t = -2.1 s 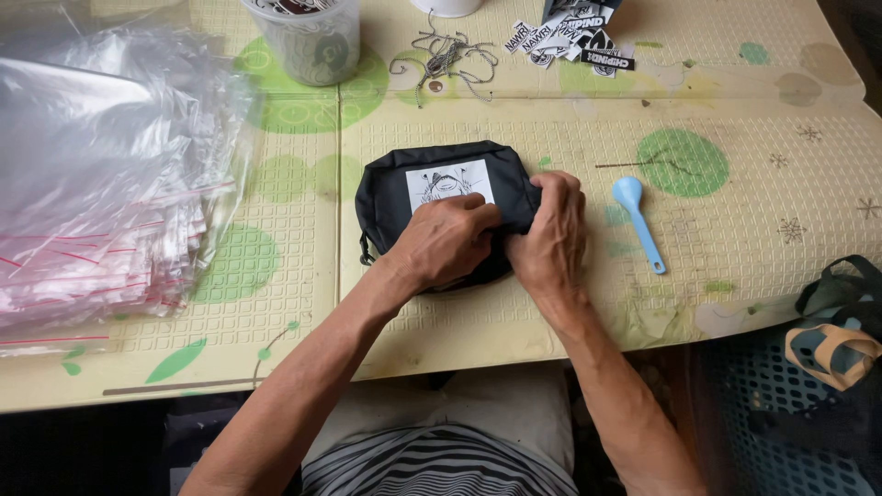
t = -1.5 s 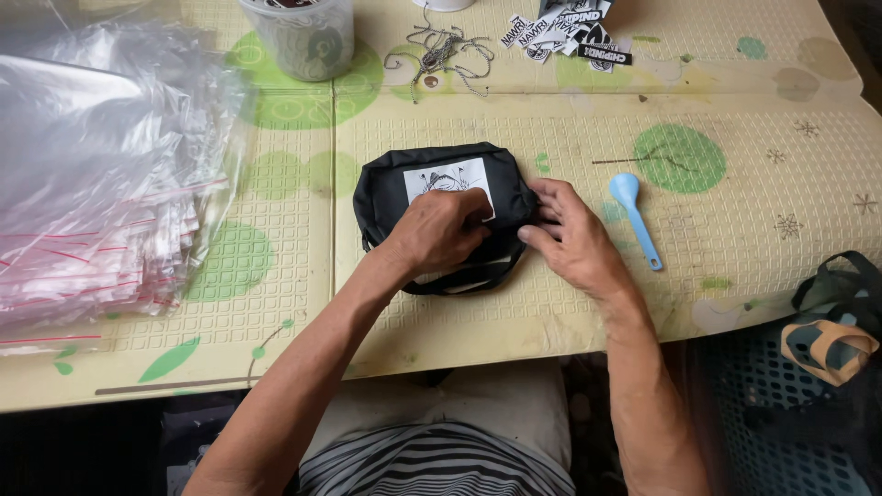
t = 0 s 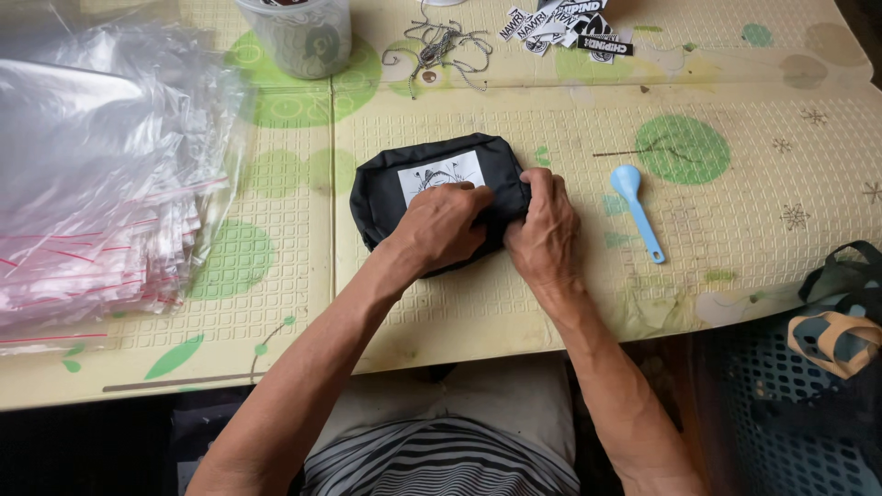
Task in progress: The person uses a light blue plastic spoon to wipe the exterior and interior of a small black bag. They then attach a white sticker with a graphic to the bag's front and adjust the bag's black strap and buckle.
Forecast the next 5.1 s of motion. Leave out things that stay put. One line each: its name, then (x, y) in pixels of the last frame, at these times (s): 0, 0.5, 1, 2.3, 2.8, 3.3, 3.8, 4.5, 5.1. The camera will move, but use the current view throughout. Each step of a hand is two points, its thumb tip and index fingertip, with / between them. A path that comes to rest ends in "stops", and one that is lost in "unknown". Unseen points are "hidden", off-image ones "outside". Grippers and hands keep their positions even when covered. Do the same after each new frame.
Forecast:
left hand: (477, 227)/(486, 208) (422, 227)/(432, 227) (411, 228)/(425, 230) (424, 254)/(427, 252) (428, 252)/(429, 253) (433, 268)/(429, 256) (427, 262)/(427, 253) (472, 230)/(476, 230) (470, 228)/(473, 232)
right hand: (523, 208)/(525, 175) (455, 252)/(453, 250) (433, 270)/(454, 263) (440, 262)/(460, 263) (435, 263)/(453, 263) (444, 260)/(454, 265) (518, 243)/(527, 234) (523, 228)/(538, 220) (520, 222)/(524, 191)

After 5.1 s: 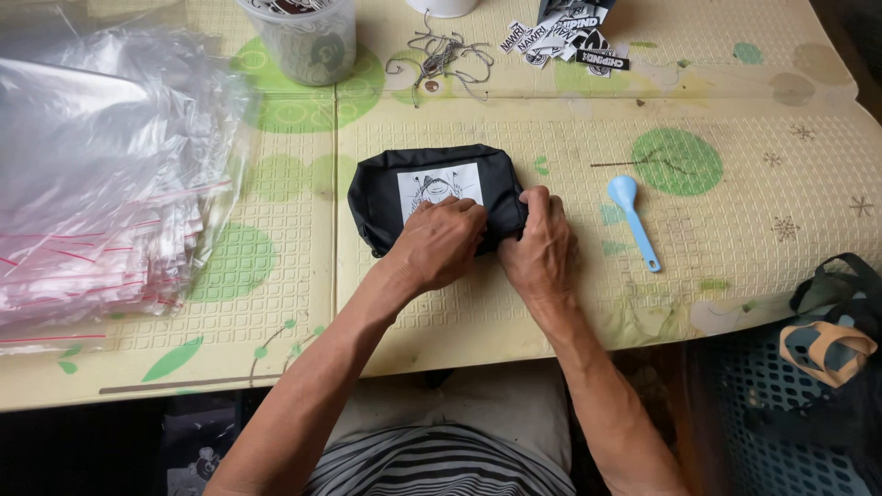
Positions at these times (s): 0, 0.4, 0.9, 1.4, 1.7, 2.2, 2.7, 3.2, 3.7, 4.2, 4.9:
left hand: (472, 233)/(474, 237) (473, 234)/(473, 236) (470, 231)/(470, 232) (469, 255)/(475, 235) (480, 248)/(479, 250) (482, 244)/(480, 245) (472, 256)/(481, 258) (474, 254)/(477, 259) (476, 256)/(475, 261) (466, 258)/(467, 252) (487, 263)/(495, 237)
right hand: (520, 228)/(525, 198) (491, 247)/(496, 246) (482, 257)/(496, 252) (489, 258)/(494, 255) (492, 257)/(495, 258) (497, 246)/(515, 243) (517, 244)/(523, 235) (520, 238)/(528, 215) (495, 260)/(497, 265) (512, 249)/(523, 254) (504, 225)/(502, 222)

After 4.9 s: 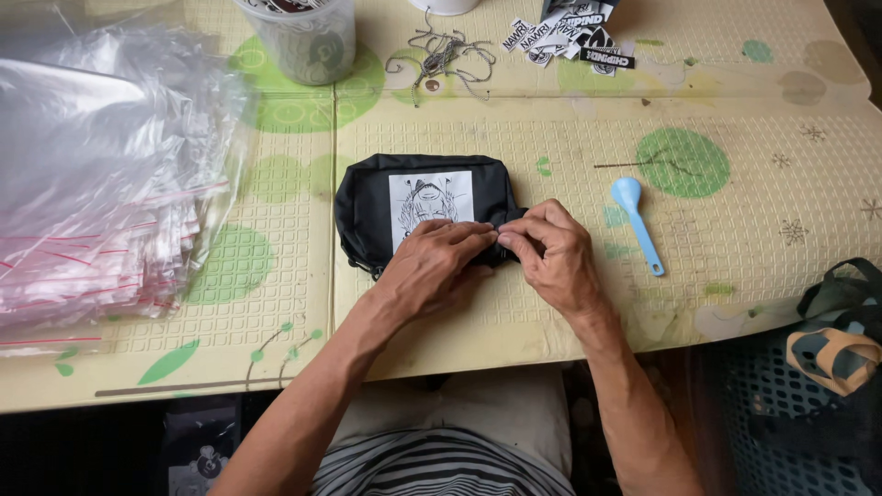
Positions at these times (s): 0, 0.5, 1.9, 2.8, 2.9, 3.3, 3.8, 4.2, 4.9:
short thin gray string: hidden hidden hidden hidden hidden (480, 49) (457, 110) (447, 120) (447, 112)
left hand: (487, 268)/(495, 241) (483, 250)/(485, 249) (481, 258)/(485, 251) (485, 259)/(484, 244) (483, 259)/(483, 243) (491, 251)/(483, 228) (445, 118)/(443, 111) (448, 124)/(436, 113) (450, 111)/(437, 103)
right hand: (504, 229)/(502, 227) (498, 236)/(499, 230) (498, 264)/(499, 229) (503, 102)/(502, 97) (479, 99)/(491, 84) (493, 58)/(489, 62) (466, 110)/(471, 115) (452, 120)/(454, 123) (444, 118)/(443, 122)

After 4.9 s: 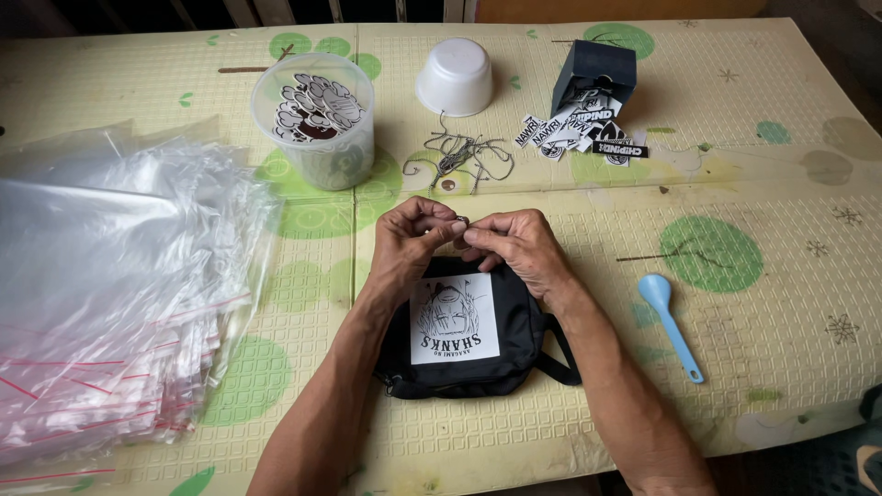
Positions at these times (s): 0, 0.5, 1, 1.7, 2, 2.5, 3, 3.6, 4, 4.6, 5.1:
right hand: (461, 233)/(459, 234) (459, 237)/(458, 240) (473, 229)/(474, 235) (480, 231)/(468, 226) (469, 234)/(468, 220) (472, 227)/(472, 223) (484, 226)/(484, 230) (463, 237)/(463, 233) (472, 230)/(468, 232) (465, 237)/(463, 242) (465, 243)/(461, 242)

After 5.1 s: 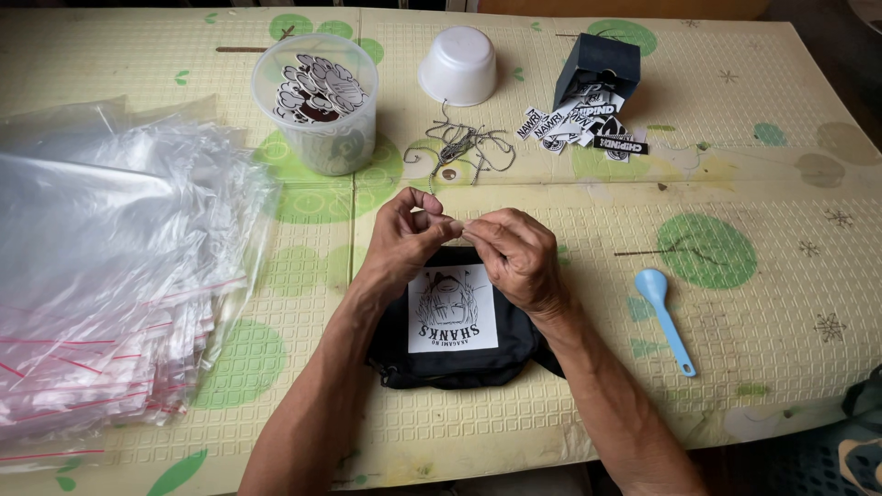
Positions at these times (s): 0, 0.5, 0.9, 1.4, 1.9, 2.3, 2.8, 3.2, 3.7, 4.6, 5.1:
short thin gray string: (460, 227) (486, 232) (527, 375) (512, 391) (513, 391) (533, 382) (535, 374) (534, 374) (531, 369) (531, 355) (524, 358)
left hand: (460, 225)/(444, 211) (469, 232)/(463, 216) (504, 378)/(507, 354) (488, 346)/(490, 341) (482, 356)/(496, 362) (494, 362)/(502, 361) (512, 371)/(519, 366) (512, 373)/(514, 366) (509, 345)/(508, 342) (504, 372)/(513, 369) (509, 364)/(506, 350)
right hand: (469, 230)/(465, 228) (490, 225)/(494, 232) (533, 377)/(526, 377) (517, 394)/(514, 404) (518, 396)/(515, 404) (528, 372)/(529, 378) (531, 374)/(528, 380) (535, 375)/(528, 382) (537, 370)/(534, 374) (534, 350)/(524, 355) (532, 363)/(528, 367)

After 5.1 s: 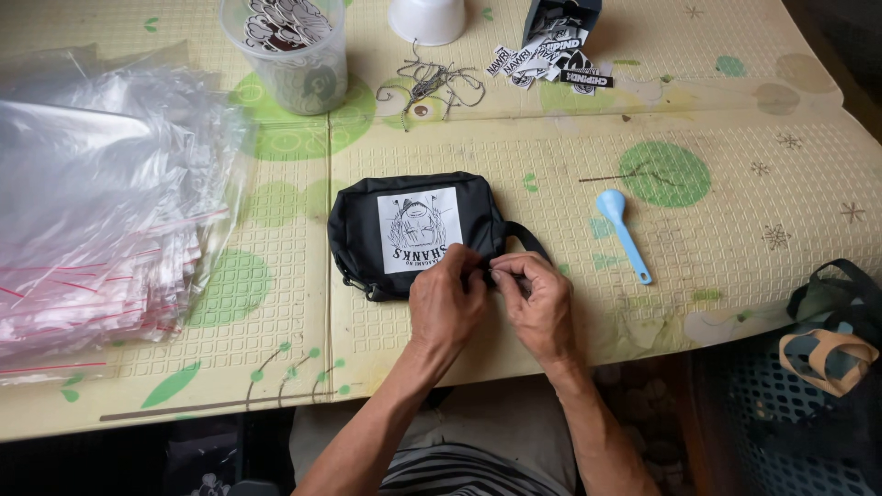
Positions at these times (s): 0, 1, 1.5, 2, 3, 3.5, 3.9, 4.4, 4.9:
short thin gray string: (489, 269) (481, 267) (479, 267) (479, 267) (481, 263) (478, 261) (476, 263) (485, 262) (475, 254)
left hand: (478, 278)/(474, 266) (471, 268)/(470, 255) (468, 268)/(473, 254) (468, 277)/(475, 253) (467, 270)/(471, 250) (471, 274)/(474, 244) (470, 275)/(479, 253) (471, 255)/(471, 259) (471, 249)/(467, 257)
right hand: (496, 269)/(492, 273) (487, 264)/(488, 269) (484, 266)/(484, 271) (483, 266)/(483, 274) (483, 264)/(484, 263) (484, 262)/(480, 263) (482, 259)/(480, 265) stops

